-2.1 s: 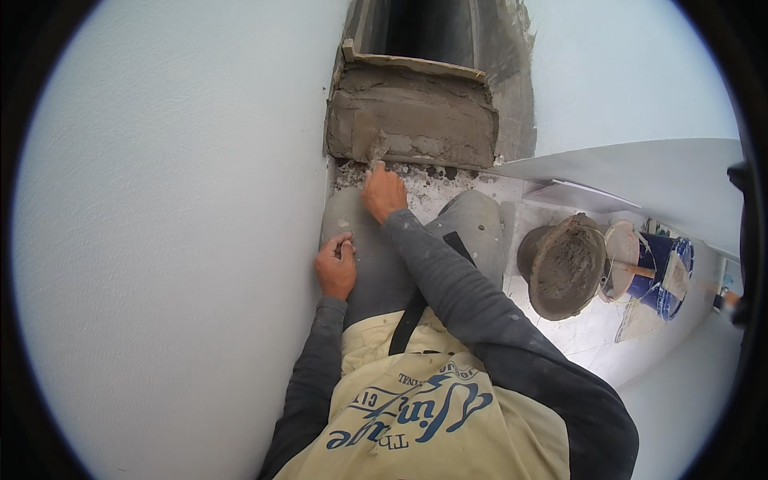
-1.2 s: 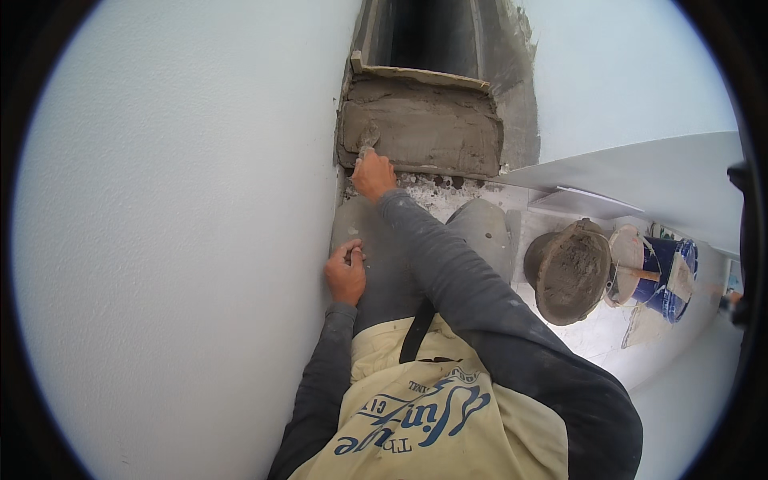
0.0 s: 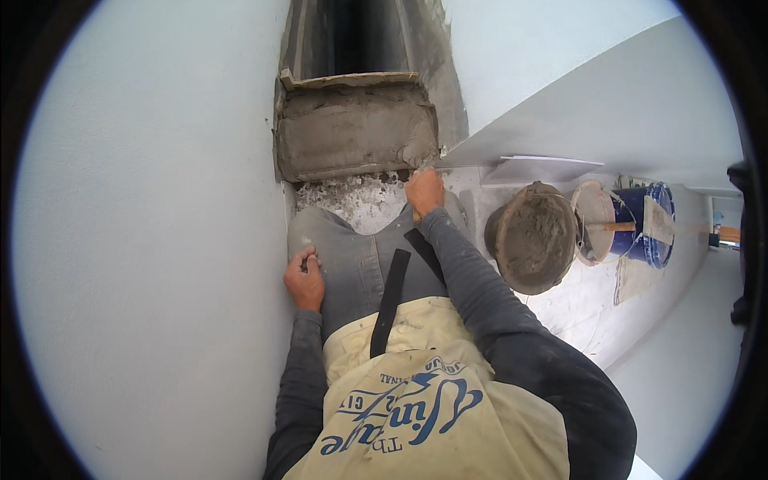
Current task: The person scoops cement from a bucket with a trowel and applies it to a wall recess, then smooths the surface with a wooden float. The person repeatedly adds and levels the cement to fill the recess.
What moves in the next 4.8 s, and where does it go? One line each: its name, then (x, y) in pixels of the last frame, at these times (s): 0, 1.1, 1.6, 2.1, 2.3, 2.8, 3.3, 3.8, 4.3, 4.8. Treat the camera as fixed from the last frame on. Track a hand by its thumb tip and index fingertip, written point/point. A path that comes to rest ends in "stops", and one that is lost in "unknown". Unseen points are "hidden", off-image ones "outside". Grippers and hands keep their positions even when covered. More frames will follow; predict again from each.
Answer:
pointed metal trowel with wooden handle: (421, 157) (392, 179) (383, 157) (306, 174) (309, 162) (309, 151) (415, 146) (416, 150) (301, 158) (307, 165)
right hand: (414, 172)/(421, 176) (393, 192)/(399, 195) (375, 174)/(381, 178) (304, 194)/(315, 192) (315, 188)/(324, 185) (306, 173)/(316, 172) (404, 159)/(412, 164) (410, 164)/(417, 168) (303, 174)/(312, 176) (306, 187)/(316, 187)

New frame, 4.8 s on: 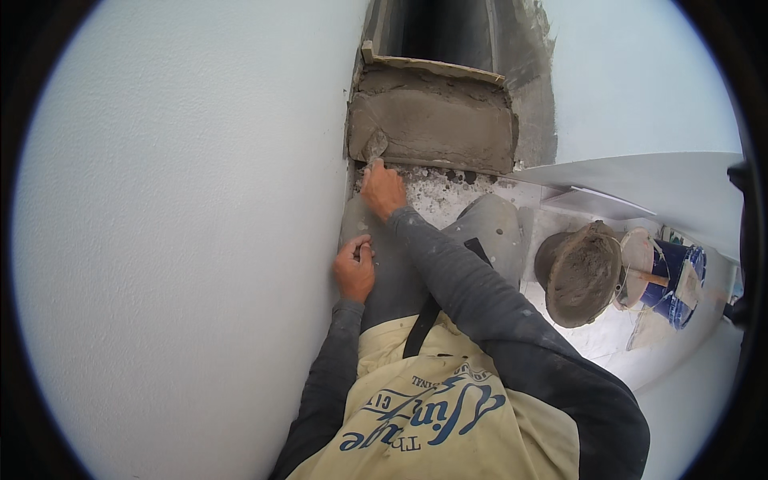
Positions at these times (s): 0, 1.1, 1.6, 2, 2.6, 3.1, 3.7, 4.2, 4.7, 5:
pointed metal trowel with wooden handle: (376, 146) (415, 131) (462, 194) (454, 186) (455, 186) (420, 132) (374, 141) (466, 154) (408, 152) (490, 166)
small dark stick-like piece: (358, 253) (359, 221) (357, 130) (356, 128) (360, 126) (355, 179) (369, 265) (366, 259) stops
left hand: (365, 245)/(367, 238) (366, 208)/(364, 202) (364, 126)/(354, 127) (361, 122)/(352, 125) (368, 118)/(355, 119) (364, 165)/(359, 156) (377, 253)/(376, 244) (374, 248)/(373, 240) stops
right hand: (371, 169)/(380, 170) (414, 157)/(421, 160) (472, 221)/(477, 211) (468, 210)/(473, 200) (468, 210)/(472, 200) (422, 149)/(425, 153) (374, 165)/(382, 166) (460, 172)/(466, 175) (409, 179)/(417, 180) (485, 189)/(492, 191)

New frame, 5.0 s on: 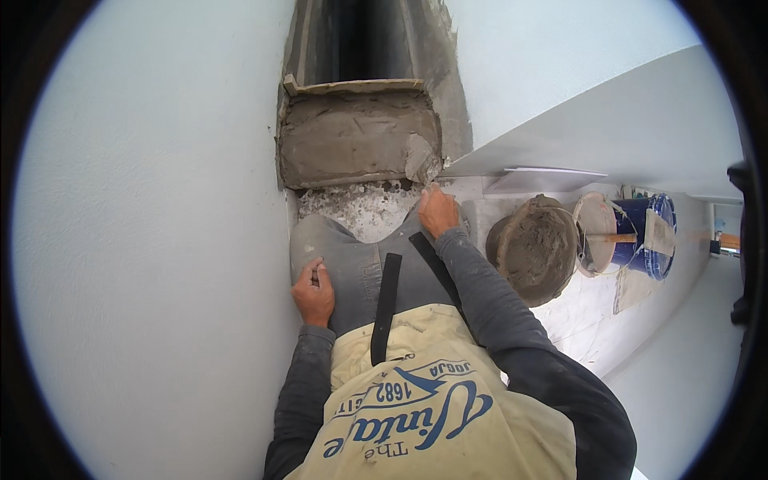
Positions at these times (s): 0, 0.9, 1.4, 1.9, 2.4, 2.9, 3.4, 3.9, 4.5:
pointed metal trowel with wooden handle: (424, 169) (403, 156) (312, 162) (430, 162) (531, 253) (534, 274) stops
long wooden float: (659, 233) (659, 233) (659, 233) (659, 233) (659, 233) (659, 233) (647, 222) (648, 289) (402, 233)
small dark stick-like piece: (316, 277) (316, 278) (318, 279) (315, 273) (305, 242) (331, 227) (281, 282) hidden hidden
left hand: (321, 267)/(320, 260) (321, 268)/(320, 260) (321, 269)/(320, 262) (320, 264)/(318, 256) (322, 230)/(315, 233) (347, 222)/(341, 219) (288, 268)/(285, 262) (407, 247)/(405, 240) (378, 226)/(411, 204)
right hand: (420, 192)/(429, 193) (396, 174)/(404, 179) (310, 182)/(319, 184) (417, 185)/(426, 183) (544, 303)/(548, 290) (599, 272)/(604, 266) (664, 212)/(655, 215) (657, 322)/(652, 310) (461, 274)/(435, 265)

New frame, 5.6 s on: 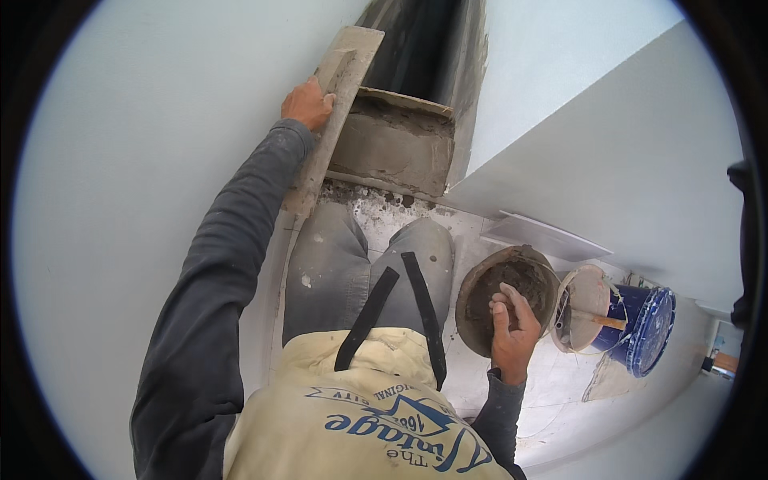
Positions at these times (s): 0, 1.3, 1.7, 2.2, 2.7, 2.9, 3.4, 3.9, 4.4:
long wooden float: (330, 118) (334, 130) (333, 132) (342, 131) (356, 132) (375, 133) (385, 139) (398, 145) (409, 146)
left hand: (333, 95)/(314, 89) (342, 113)/(332, 100) (340, 115)/(331, 105) (349, 115)/(342, 105) (369, 114)/(361, 104) (385, 112)/(374, 103) (394, 117)/(383, 107) (409, 124)/(401, 106) (420, 125)/(410, 110)
right hand: (496, 306)/(501, 288) (501, 348)/(511, 338) (491, 359)/(497, 352) (494, 363)/(497, 352) (490, 351)/(494, 338) (492, 353)/(497, 342) (492, 358)/(498, 345) (493, 366)/(500, 352) (494, 370)/(500, 355)

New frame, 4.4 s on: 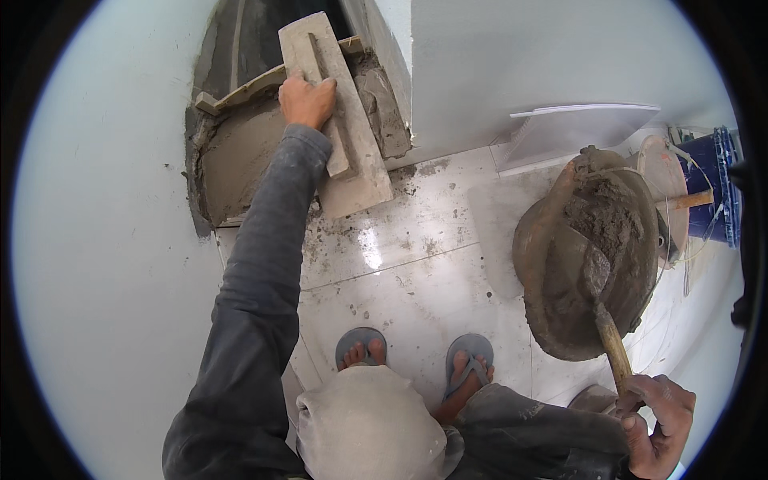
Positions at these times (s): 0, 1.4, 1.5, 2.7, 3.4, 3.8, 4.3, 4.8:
long wooden float: (335, 115) (354, 88) (352, 88) (360, 107) (263, 135) (302, 115) (242, 152) (243, 153)
left hand: (328, 80)/(308, 74) (349, 58)/(326, 50) (347, 63)/(325, 54) (358, 75)/(333, 64) (259, 112)/(243, 100) (294, 94)/(276, 79) (244, 162)/(226, 139) (247, 161)/(230, 134)
right hand: (628, 414)/(630, 378) (619, 410)/(622, 371) (619, 410)/(622, 371) (622, 410)/(622, 373) (623, 412)/(622, 379) (618, 403)/(618, 368) (624, 400)/(621, 370) (625, 388)/(616, 356)

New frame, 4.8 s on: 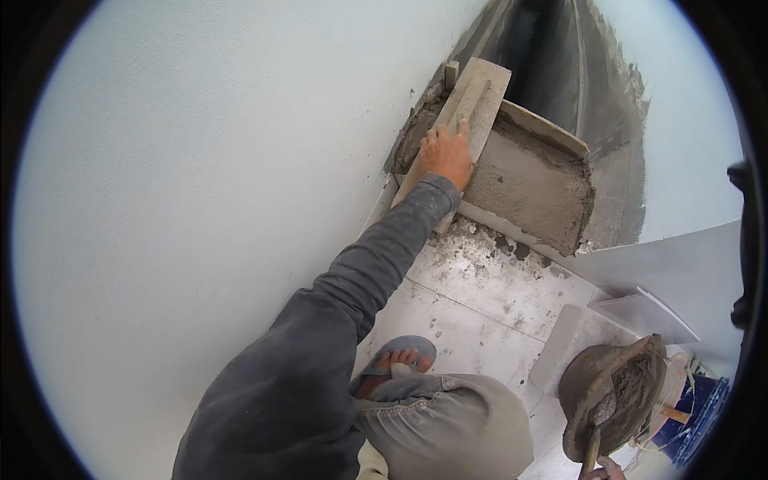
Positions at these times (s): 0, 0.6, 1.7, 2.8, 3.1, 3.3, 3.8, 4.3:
long wooden float: (456, 142) (454, 128) (445, 136) (446, 137) (450, 133) (441, 145) (449, 144) (478, 152)
left hand: (454, 150)/(459, 118) (451, 139)/(456, 110) (448, 144)/(452, 114) (442, 132)/(447, 100) (449, 126)/(454, 95) (445, 136)/(448, 104) (452, 137)/(457, 108) (483, 144)/(489, 113)
right hand: (598, 478)/(600, 458) (597, 474)/(599, 456) (596, 472)/(599, 453) outside/(594, 469) stops

